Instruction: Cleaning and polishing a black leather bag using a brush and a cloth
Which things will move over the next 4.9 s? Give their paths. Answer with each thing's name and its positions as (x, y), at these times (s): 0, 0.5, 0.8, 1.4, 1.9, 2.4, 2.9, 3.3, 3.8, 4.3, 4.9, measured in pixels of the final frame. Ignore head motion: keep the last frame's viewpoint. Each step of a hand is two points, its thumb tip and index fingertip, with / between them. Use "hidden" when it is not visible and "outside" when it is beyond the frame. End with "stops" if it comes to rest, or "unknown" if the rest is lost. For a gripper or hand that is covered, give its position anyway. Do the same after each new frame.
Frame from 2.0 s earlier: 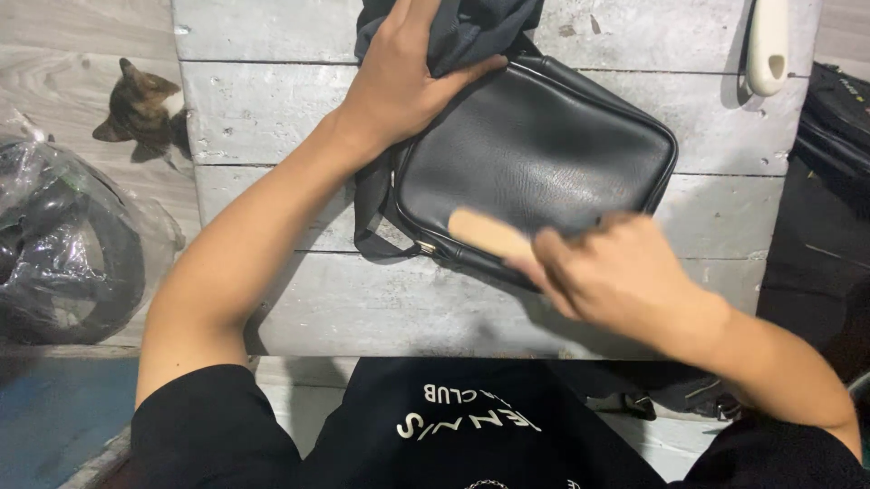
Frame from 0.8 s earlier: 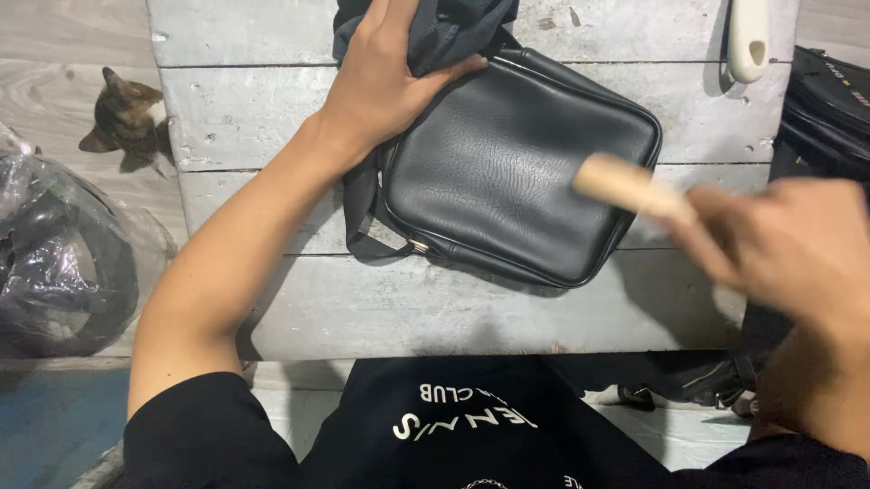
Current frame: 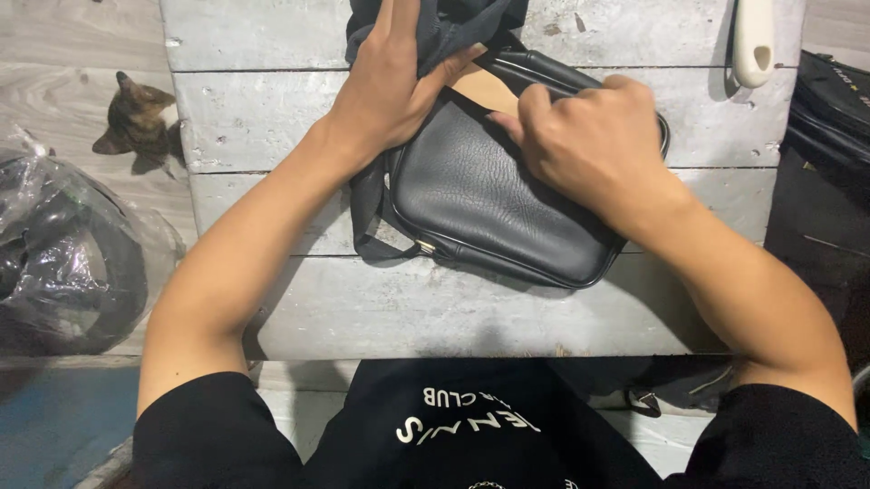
wooden brush: (498, 96) (620, 193) (502, 219) (561, 257) (626, 185) (516, 227) (470, 202) (456, 205) (545, 116) (544, 212) (652, 149)
right hand: (502, 114)/(560, 125) (643, 210)/(698, 226) (504, 234)/(564, 232) (571, 279)/(625, 276) (630, 210)/(690, 235) (538, 229)/(592, 233) (480, 210)/(541, 203) (468, 215)/(521, 203) (552, 159)/(596, 159) (580, 231)/(620, 224) (656, 186)/(712, 210)

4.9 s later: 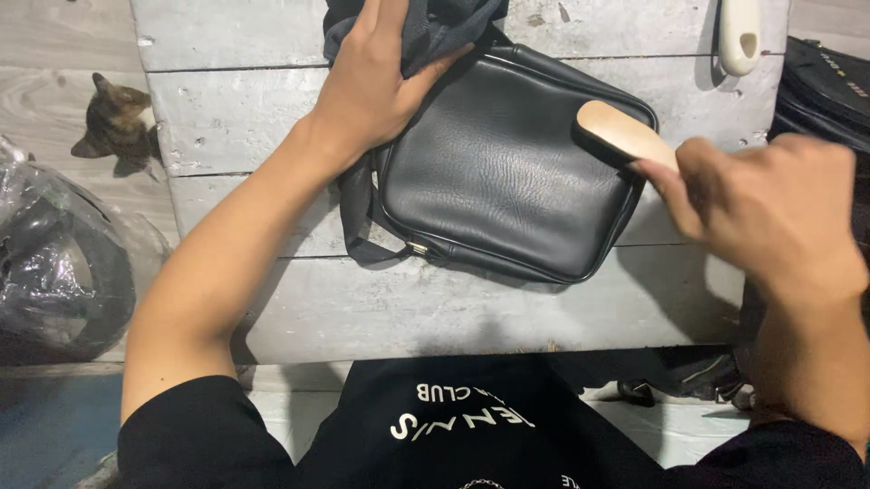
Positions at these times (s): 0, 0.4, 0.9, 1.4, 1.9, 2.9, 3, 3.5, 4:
black leather bag: (517, 163) (513, 167) (509, 173) (505, 171) (502, 172) (500, 181) (498, 180) (506, 179) (508, 181)
wooden brush: (639, 143) (715, 92) (681, 65) (652, 65) (645, 68) (646, 69) (643, 68) (648, 67) (715, 64)
dark gray cloth: (438, 27) (449, 37) (548, 161) (474, 102) (447, 120) (522, 120) (515, 132) (408, 110) (290, 131)
left hand: (464, 49)/outside (466, 70)/outside (595, 205)/(624, 209) (495, 108)/(502, 95) (436, 160)/(445, 109) (585, 124)/(585, 140) (570, 144)/(572, 157) (400, 101)/(408, 110) (269, 76)/(211, 48)
right hand: (644, 180)/(700, 203) (700, 116)/(749, 167) (680, 109)/(652, 144) (656, 102)/(657, 147) (645, 106)/(659, 148) (646, 98)/(658, 148) (642, 101)/(654, 146) (646, 102)/(661, 144) (636, 109)/(674, 107)

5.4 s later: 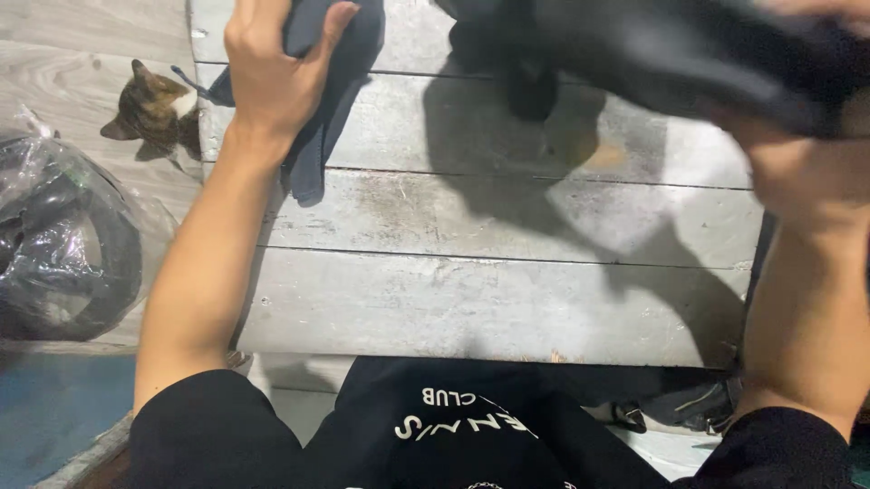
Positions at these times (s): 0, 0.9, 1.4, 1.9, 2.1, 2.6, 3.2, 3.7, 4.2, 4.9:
black leather bag: (680, 57) (548, 153) (528, 144) (536, 152) (525, 149) (537, 142) (528, 151) (528, 151) (528, 151) (521, 148)
wooden brush: hidden (700, 163) (673, 165) (573, 137) (604, 114) (518, 254) (581, 113) (504, 140) (513, 150) (589, 132)
dark gray cloth: (326, 75) (404, 67) (296, 144) (371, 104) (347, 185) (381, 176) (338, 174) (341, 172) (339, 172) (378, 174)
left hand: (342, 1)/outside (564, 32)/(513, 34) (327, 61)/(280, 68) (463, 128)/(451, 63) (395, 166)/(372, 135) (476, 197)/(467, 167) (440, 208)/(513, 185) (453, 200)/(524, 199) (453, 202)/(524, 198) (458, 153)/(476, 139)
right hand: (713, 82)/(743, 33) (559, 222)/(637, 138) (556, 223)/(693, 150) (551, 217)/(586, 101) (557, 198)/(631, 168) (539, 277)/(508, 226) (583, 168)/(599, 131) (548, 171)/(527, 105) (562, 164)/(543, 128) (583, 172)/(614, 161)

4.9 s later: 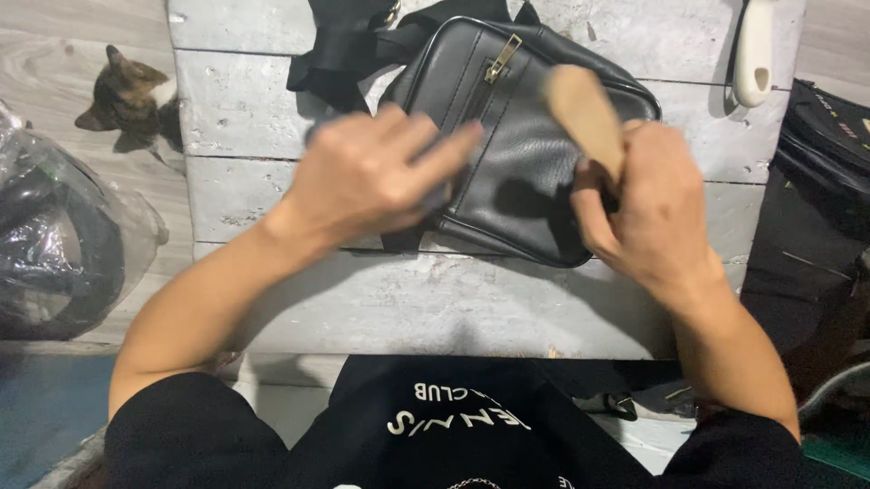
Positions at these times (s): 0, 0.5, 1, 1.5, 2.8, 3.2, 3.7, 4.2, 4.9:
wooden brush: (593, 125) (519, 195) (553, 157) (621, 115) (591, 246) (656, 127) (680, 57) (678, 56) (667, 65)
dark gray cloth: (374, 170) (344, 72) (334, 76) (336, 69) (337, 66) (333, 66) (413, 61) (441, 108) (474, 163)
left hand: (457, 147)/(476, 133) (455, 65)/(442, 55) (453, 67)/(447, 57) (451, 67)/(445, 56) (488, 109)/(445, 63) (474, 86)/(447, 44) (429, 45)/(441, 15) unknown
right hand: (585, 166)/(617, 155) (543, 209)/(535, 188) (574, 173)/(593, 187) (621, 127)/(669, 177) (621, 263)/(655, 258) (661, 170)/(706, 192) (635, 53)/(666, 81) (646, 57)/(653, 83) (613, 77)/(650, 99)

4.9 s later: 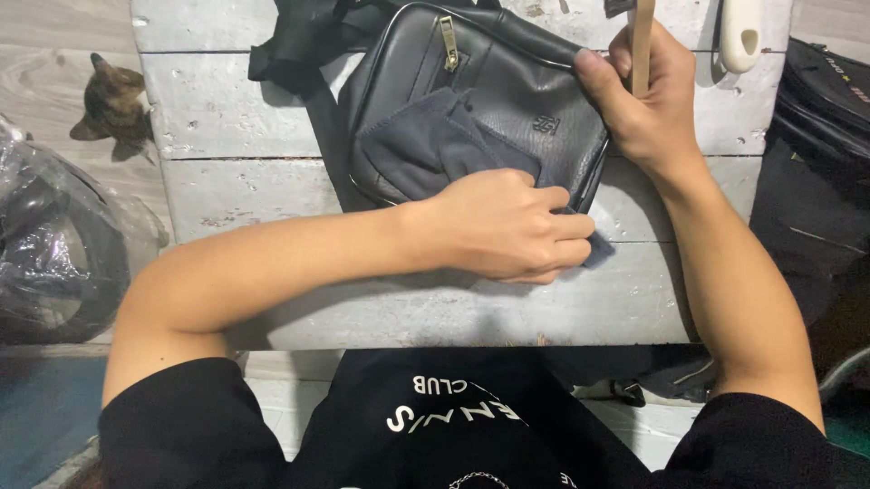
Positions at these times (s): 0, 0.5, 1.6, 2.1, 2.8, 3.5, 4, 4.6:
dark gray cloth: (442, 152) (434, 103) (434, 110) (425, 94) (438, 140) (401, 79) (427, 115) (309, 44)
left hand: (575, 248)/(575, 224) (587, 173)/(578, 156) (556, 233)/(529, 217) (576, 181)/(562, 173) (529, 265)/(510, 247) (560, 145)/(546, 122) (580, 182)/(571, 175) (463, 13)/(453, 23)

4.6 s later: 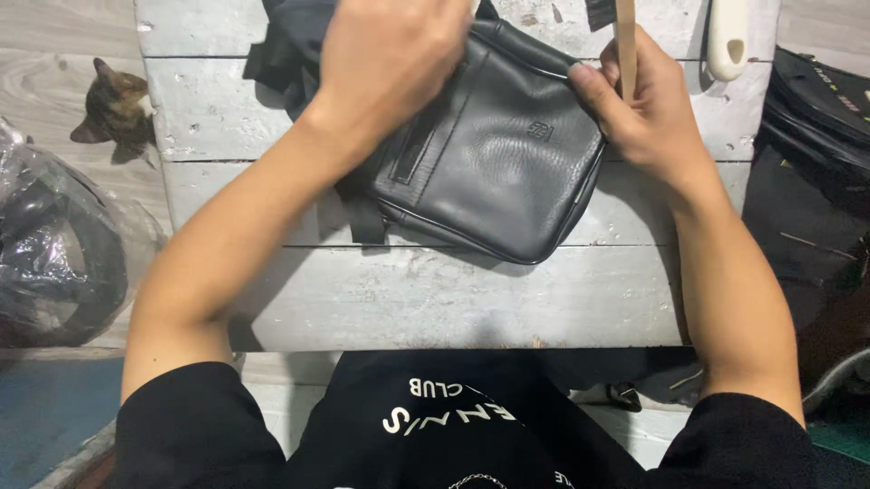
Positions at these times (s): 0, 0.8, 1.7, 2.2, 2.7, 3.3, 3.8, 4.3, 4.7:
wooden brush: (624, 41) (504, 142) (509, 207) (549, 100) (473, 188) (518, 134) (511, 222) (597, 131) (496, 198)
right hand: (577, 67)/(616, 83) (535, 162)/(508, 136) (548, 203)/(536, 178) (553, 138)/(541, 95) (507, 189)/(481, 151) (523, 155)/(505, 117) (540, 244)/(507, 206) (615, 149)/(605, 117) (549, 192)/(503, 164)

